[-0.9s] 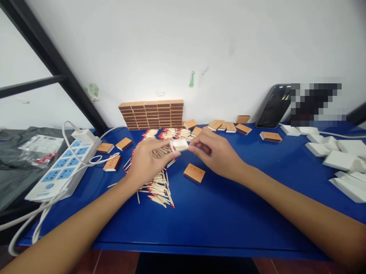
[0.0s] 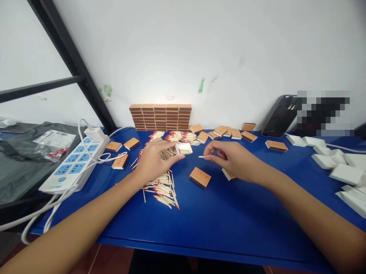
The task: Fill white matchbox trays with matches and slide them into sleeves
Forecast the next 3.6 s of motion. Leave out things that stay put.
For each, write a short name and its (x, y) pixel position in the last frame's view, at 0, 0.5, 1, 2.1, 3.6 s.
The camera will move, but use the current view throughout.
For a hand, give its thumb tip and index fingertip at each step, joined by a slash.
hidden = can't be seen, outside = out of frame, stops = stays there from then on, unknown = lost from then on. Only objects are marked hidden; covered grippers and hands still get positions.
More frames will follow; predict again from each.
white matchbox tray: (184, 148) (190, 154) (191, 153) (192, 154) (186, 155)
red-tipped matchstick: (202, 157) (204, 153) (193, 154) hidden hidden
left hand: (185, 157)/(181, 146) (190, 165)/(188, 151) (192, 164)/(189, 150) (190, 164)/(190, 146) (183, 162)/(185, 152)
right hand: (204, 156)/(205, 159) (201, 152)/(197, 152) (194, 152)/(194, 152) (194, 162)/(190, 148) (204, 157)/(201, 155)

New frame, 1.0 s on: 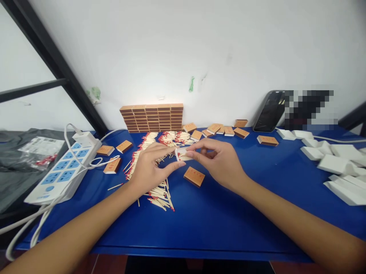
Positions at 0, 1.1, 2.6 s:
left hand: (184, 165)/(181, 151) (183, 165)/(182, 146) (176, 163)/(178, 153)
right hand: (186, 153)/(186, 153) (186, 162)/(182, 149) (197, 157)/(194, 155)

